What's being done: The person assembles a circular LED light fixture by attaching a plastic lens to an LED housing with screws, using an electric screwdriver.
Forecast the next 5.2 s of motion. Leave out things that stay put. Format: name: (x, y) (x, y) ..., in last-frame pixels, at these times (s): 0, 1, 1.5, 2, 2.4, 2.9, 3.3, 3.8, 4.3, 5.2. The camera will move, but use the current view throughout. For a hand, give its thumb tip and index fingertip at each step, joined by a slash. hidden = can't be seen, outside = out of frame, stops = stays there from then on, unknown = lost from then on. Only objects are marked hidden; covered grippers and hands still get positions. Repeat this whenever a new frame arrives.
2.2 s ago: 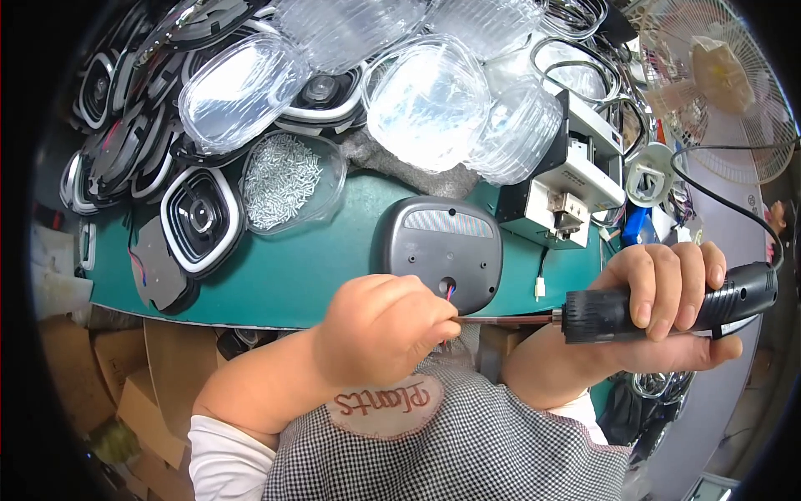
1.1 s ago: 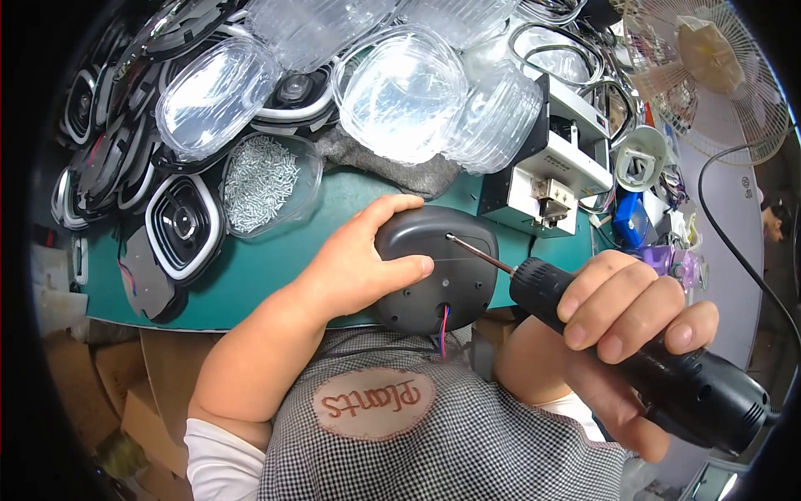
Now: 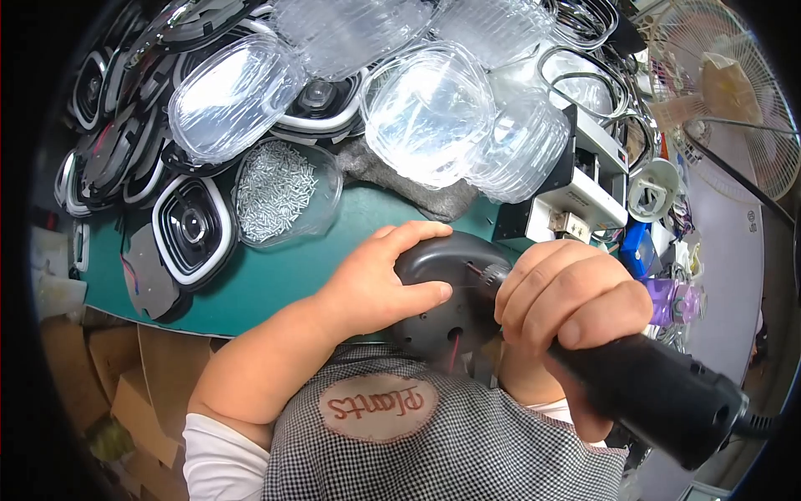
black LED light housing with clear lens: (448, 291) (437, 290) (419, 273) (458, 323) (423, 304) (391, 316) (440, 287) (437, 272) (438, 273) (454, 273)
black electric screwdriver: (607, 361) (620, 252) (597, 243) stops
chrome trim ring: (581, 81) (581, 81) (581, 81) (581, 81) (581, 81) (581, 81) (581, 81) (581, 81) (595, 86) (533, 277)
left hand: (443, 294)/(442, 232) (424, 287)/(414, 221) (407, 286)/(378, 203) (424, 415)/(329, 251) (377, 332)/(325, 275) (360, 314)/(340, 232) (414, 281)/(386, 221) (399, 271)/(370, 208) (625, 123)/(610, 105) (463, 329)/(497, 333)
right hand: (566, 452)/(568, 350) (641, 230)/(638, 232) (597, 244)/(625, 224) (396, 377)/(524, 286) (529, 360)/(452, 253) (456, 327)/(455, 223) (479, 300)/(491, 238) (460, 293)/(490, 231) (446, 294)/(469, 234) (463, 291)/(488, 233)

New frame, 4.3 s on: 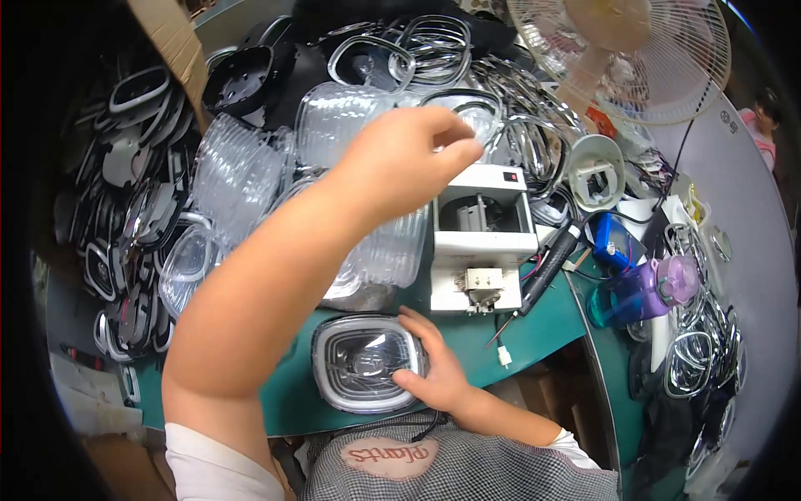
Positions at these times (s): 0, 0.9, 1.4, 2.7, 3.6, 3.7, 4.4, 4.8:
chrome trim ring: (461, 120) (425, 352) (412, 450) (372, 483) (365, 485) (366, 486) (388, 482) (373, 471)
left hand: (470, 152)/(459, 140) (332, 410)/(343, 412) (313, 456)/(316, 450) (311, 475)/(291, 467) (293, 467)/(284, 470) (298, 471)/(288, 470) (341, 500)/(318, 472) (327, 470)/(308, 435)
right hand: (393, 376)/(401, 319) (406, 370)/(421, 311) (420, 407)/(422, 379) (378, 467)/(377, 429) (407, 477)/(412, 451) (409, 477)/(414, 452) (419, 459)/(435, 441) (421, 479)/(435, 462)

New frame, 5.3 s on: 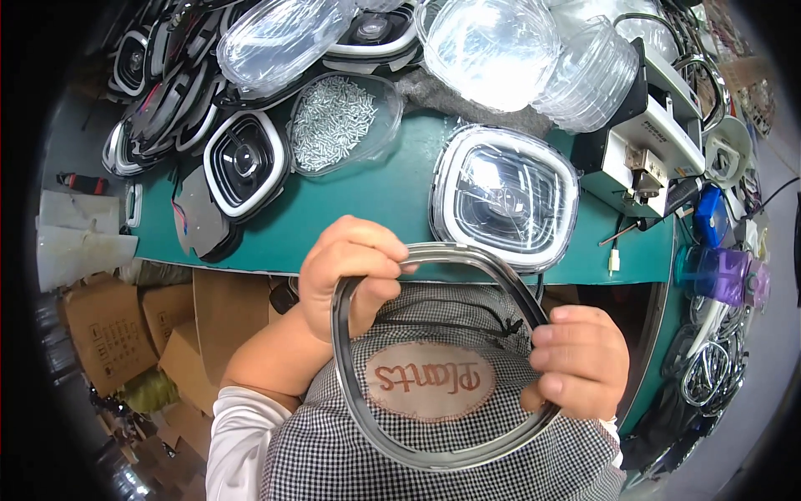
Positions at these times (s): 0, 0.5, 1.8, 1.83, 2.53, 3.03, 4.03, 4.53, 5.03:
chrome trim ring: (447, 356) (449, 343) (407, 344) (406, 344) (427, 328) (452, 261) (517, 224) (492, 185) (507, 222)
left hand: (406, 295)/(397, 273) (406, 290)/(397, 249) (359, 278)/(368, 228) (363, 275)/(372, 226) (394, 287)/(396, 216) (354, 238)/(384, 236) (415, 189)/(432, 212) (372, 125)/(394, 138) (438, 167)/(447, 181)
right hand: (513, 402)/(537, 383) (519, 364)/(534, 350) (510, 358)/(519, 338) (510, 360)/(519, 340) (504, 372)/(526, 347) (515, 314)/(526, 268) (586, 205)/(561, 182) (604, 215)/(571, 163) (577, 232)/(579, 177)

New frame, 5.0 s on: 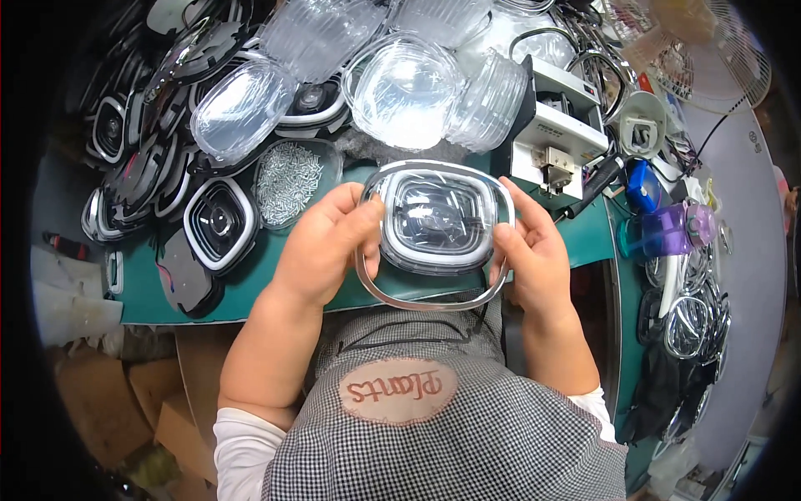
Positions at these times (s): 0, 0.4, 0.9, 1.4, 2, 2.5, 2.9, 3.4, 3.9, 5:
black LED light housing with clear lens: (437, 222) (437, 222) (435, 241) (428, 245) (436, 244) (435, 247) (429, 251) (430, 254) (430, 256) (404, 242)
chrome trim ring: (434, 235) (439, 214) (435, 250) (427, 259) (436, 260) (435, 261) (429, 271) (430, 275) (431, 277) (407, 275)
left hand: (370, 202)/(381, 213) (390, 187)/(378, 174) (379, 252)/(365, 206) (374, 268)/(359, 216) (394, 269)/(388, 205) (391, 277)/(387, 209) (373, 283)/(373, 211) (370, 291)/(368, 217) (377, 302)/(372, 215) (398, 310)/(368, 201)
right hand: (495, 230)/(493, 187) (491, 207)/(499, 178) (483, 252)/(501, 204) (508, 285)/(510, 216) (508, 274)/(498, 220) (507, 283)/(501, 222) (505, 291)/(490, 220) (500, 287)/(486, 224) (503, 280)/(476, 222) (427, 313)/(438, 204)

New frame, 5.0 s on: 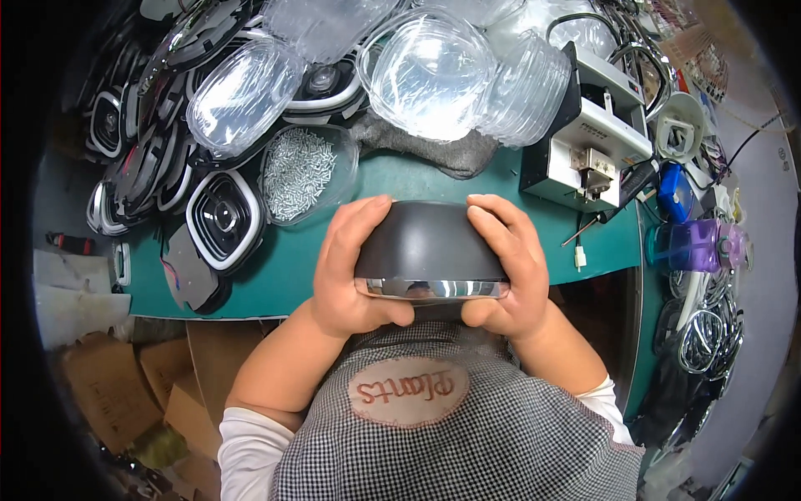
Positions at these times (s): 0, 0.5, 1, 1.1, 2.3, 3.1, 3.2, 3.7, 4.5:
black LED light housing with clear lens: (431, 252) (430, 266) (438, 245) (438, 258) (418, 258) (414, 273) (412, 277) (413, 270) (411, 241)
chrome trim ring: (432, 289) (431, 304) (437, 284) (441, 304) (423, 298) (415, 317) (410, 320) (414, 309) (410, 252)
left hand: (421, 325)/(391, 203) (441, 331)/(423, 236) (421, 310)/(406, 200) (452, 333)/(438, 202) (433, 319)/(431, 224) (423, 330)/(395, 217) (422, 334)/(395, 224) (422, 332)/(389, 210) (341, 205)/(365, 183)
right hand: (452, 333)/(470, 211) (435, 331)/(445, 231) (463, 329)/(482, 195) (441, 343)/(462, 209) (425, 318)/(437, 228) (415, 334)/(446, 217) (414, 337)/(443, 221) (414, 332)/(445, 209) (436, 294)/(469, 203)

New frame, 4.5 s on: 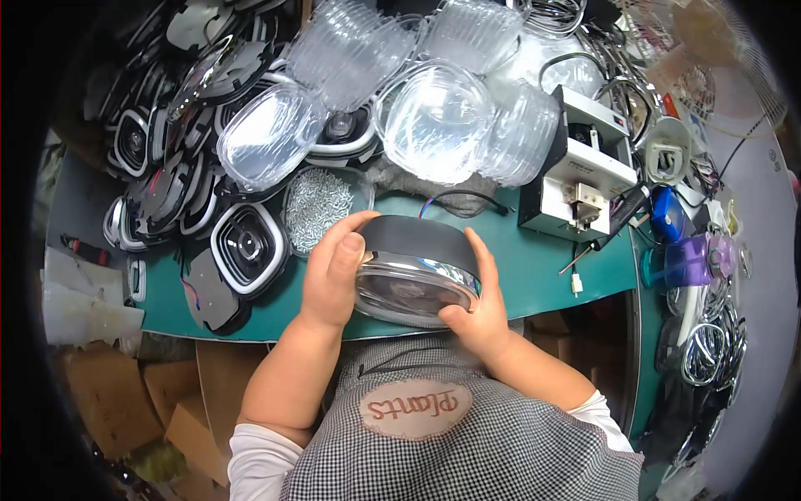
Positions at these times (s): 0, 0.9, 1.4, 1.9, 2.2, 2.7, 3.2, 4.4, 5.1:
black LED light housing with clear lens: (417, 269) (453, 296) (452, 299) (448, 272) (450, 272) (450, 270) (438, 299) (434, 300) (425, 302)
chrome trim ring: (417, 279) (458, 333) (459, 340) (453, 306) (451, 284) (450, 270) (451, 275) (436, 267) (429, 276)
left hand: (355, 237)/(375, 218) (446, 297)/(457, 238) (448, 296)/(456, 254) (428, 272)/(420, 208) (394, 243)/(413, 201) (373, 252)/(394, 202) (426, 331)/(383, 246) (434, 351)/(385, 250) (444, 345)/(408, 255)
right hand: (441, 316)/(469, 234) (422, 363)/(474, 243) (419, 346)/(471, 254) (444, 336)/(489, 232) (499, 302)/(498, 232) (529, 255)/(485, 235) (526, 244)/(455, 246) (439, 348)/(483, 249) (409, 331)/(444, 256)

